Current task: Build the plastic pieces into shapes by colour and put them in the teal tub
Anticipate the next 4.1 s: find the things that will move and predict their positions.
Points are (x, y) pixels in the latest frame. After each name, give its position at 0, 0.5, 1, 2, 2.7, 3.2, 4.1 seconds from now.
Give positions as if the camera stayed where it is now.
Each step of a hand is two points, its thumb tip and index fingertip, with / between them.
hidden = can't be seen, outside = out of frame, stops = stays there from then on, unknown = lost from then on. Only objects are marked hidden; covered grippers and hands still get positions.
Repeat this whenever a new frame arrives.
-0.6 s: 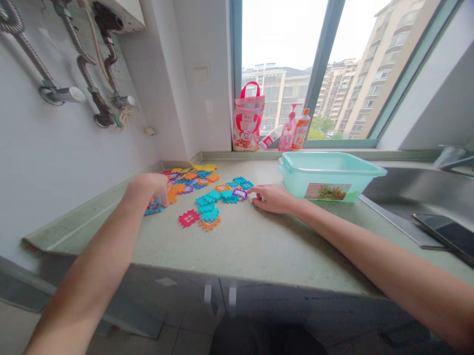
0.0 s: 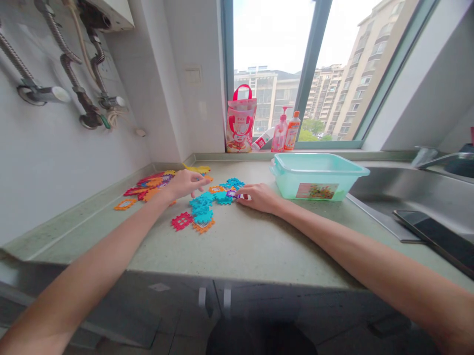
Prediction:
bunch of teal plastic pieces: (202, 206) (202, 206) (202, 206) (202, 206) (202, 206) (202, 210) (231, 207)
purple plastic piece: (233, 194) (231, 177) (223, 179) (204, 184) stops
orange plastic frame piece: (217, 189) (217, 189) (217, 189) (217, 189) (201, 185) (200, 190) hidden
left hand: (210, 183)/(206, 185) (221, 185)/(223, 190) (221, 194)/(223, 195) (199, 190)/(208, 189) (208, 186)/(206, 189) (190, 213)/(188, 205) (204, 188)/(209, 182)
right hand: (239, 200)/(235, 196) (243, 185)/(239, 182) (233, 210)/(229, 208) (234, 211)/(230, 209) (243, 206)/(239, 200) (234, 212)/(227, 202) (234, 200)/(227, 195)

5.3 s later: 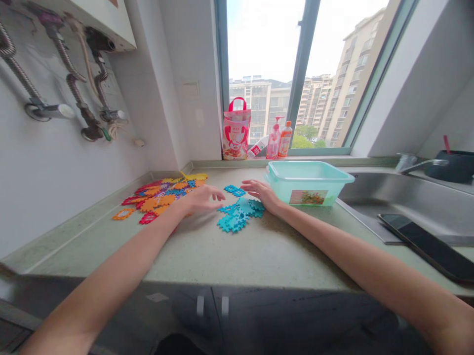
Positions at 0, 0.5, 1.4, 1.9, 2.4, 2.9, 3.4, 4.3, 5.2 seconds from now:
bunch of teal plastic pieces: (237, 216) (237, 216) (237, 220) (238, 219) (238, 219) (240, 220) (242, 216) (244, 215) (252, 208)
blue plastic window piece: (234, 190) (230, 192) (210, 190) stops
left hand: (223, 207)/(225, 204) (225, 206)/(229, 205) (221, 211)/(223, 206) (240, 223)/(232, 215) (224, 207)/(220, 202) (222, 209)/(224, 204) (228, 224)/(226, 214) (223, 230)/(222, 220) (240, 213)/(242, 200)
right hand: (249, 183)/(241, 185) (238, 197)/(233, 199) (261, 212)/(252, 207) (254, 216)/(247, 207) (255, 222)/(249, 214) (256, 223)/(248, 215) (251, 207)/(246, 199) (251, 208)/(249, 198) (272, 219)/(263, 210)

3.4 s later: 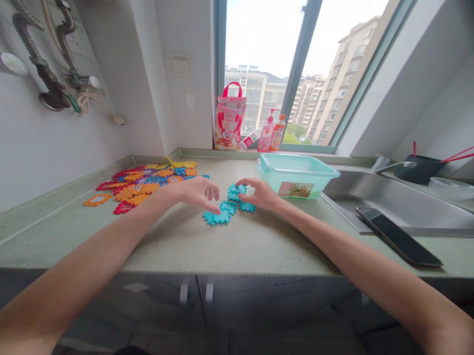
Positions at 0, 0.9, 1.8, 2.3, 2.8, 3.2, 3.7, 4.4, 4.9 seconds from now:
bunch of teal plastic pieces: (231, 205) (233, 204) (242, 198) (246, 196) (244, 202) (242, 203) (274, 155) hidden hidden
small blue plastic pieces: hidden hidden hidden (209, 187) (209, 187) (209, 187) (208, 186) (219, 185) (294, 137)
left hand: (217, 212)/(215, 202) (211, 218)/(210, 208) (230, 202)/(232, 189) (242, 209)/(240, 199) (239, 212)/(241, 181) (223, 193)/(227, 183) (215, 197)/(213, 186) (215, 188)/(218, 186) (286, 145)/(281, 141)
right hand: (241, 196)/(236, 188) (241, 197)/(239, 188) (261, 208)/(253, 199) (254, 198)/(248, 188) (244, 213)/(242, 196) (244, 212)/(241, 197) (273, 165)/(275, 150) (300, 151)/(297, 144) (245, 211)/(234, 206)

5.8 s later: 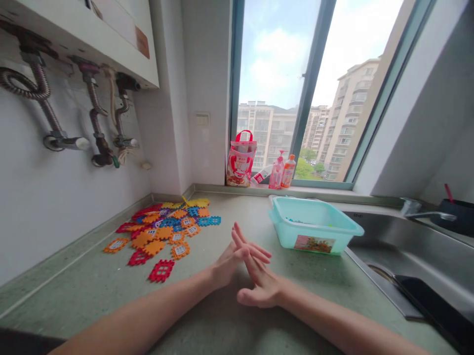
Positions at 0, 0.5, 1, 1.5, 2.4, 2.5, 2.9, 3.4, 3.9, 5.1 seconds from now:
solid orange plastic square: hidden hidden hidden hidden (155, 215) (174, 224) (189, 269) stops
left hand: (251, 251)/(268, 265) (257, 277)/(277, 268) (276, 304)/(280, 262) (163, 229)/(164, 220) (161, 216)/(166, 212) (174, 227)/(182, 220) (155, 224)/(160, 218) (139, 231)/(144, 221) (140, 230)/(147, 219) (170, 222)/(170, 218)

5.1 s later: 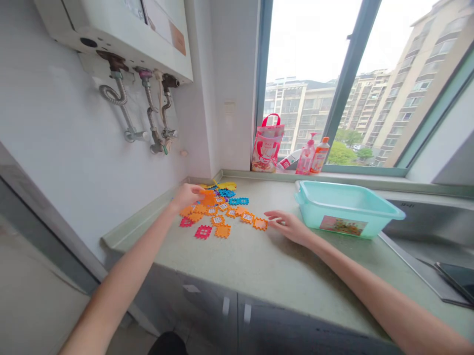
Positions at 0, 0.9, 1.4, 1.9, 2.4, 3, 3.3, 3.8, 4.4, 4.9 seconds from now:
red plastic window piece: (187, 222) (187, 222) (187, 222) (167, 219) stops
solid orange plastic square: (222, 231) (222, 231) (222, 231) (222, 231) (222, 231) (230, 246) (234, 257) stops
orange piece with white grid: hidden (256, 240) (247, 250) (245, 247) (245, 247) (245, 251) (248, 259) stops
left hand: (207, 197)/(207, 195) (212, 283)/(221, 262) (198, 251)/(191, 229) (178, 228)/(175, 218) (193, 233)/(202, 215) (226, 240)/(234, 223) (217, 206)/(226, 200) (240, 218)/(247, 213) (232, 228)/(226, 224) (237, 219)/(239, 216)
right hand: (269, 224)/(263, 220) (260, 236)/(252, 230) (255, 260)/(243, 238) (252, 247)/(243, 234) (252, 246)/(243, 233) (253, 245)/(245, 232) (254, 242)/(246, 229) (262, 228)/(257, 219) (271, 222)/(267, 217) (271, 222)/(269, 221)

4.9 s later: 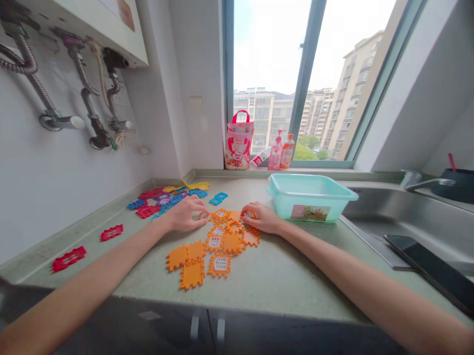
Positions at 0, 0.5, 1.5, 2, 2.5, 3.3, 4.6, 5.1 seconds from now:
stack of orange plastic pieces: (208, 216) (212, 206) (219, 215) (218, 214) (232, 224) (225, 220) (215, 216) (216, 221)
stack of orange plastic pieces: (238, 217) (238, 218) (251, 214) (252, 212) (256, 222) (257, 223) (244, 236) (242, 227)
left hand: (207, 220)/(210, 217) (213, 211)/(213, 202) (221, 221)/(222, 209) (220, 220)/(219, 210) (232, 230)/(235, 215) (230, 229)/(230, 214) (217, 227)/(220, 215) (209, 233)/(215, 223)
right hand: (243, 218)/(241, 218) (239, 222)/(238, 220) (246, 214)/(251, 212) (249, 215)/(251, 208) (260, 228)/(251, 220) (261, 233)/(251, 219) (236, 246)/(230, 234) (240, 234)/(237, 226)

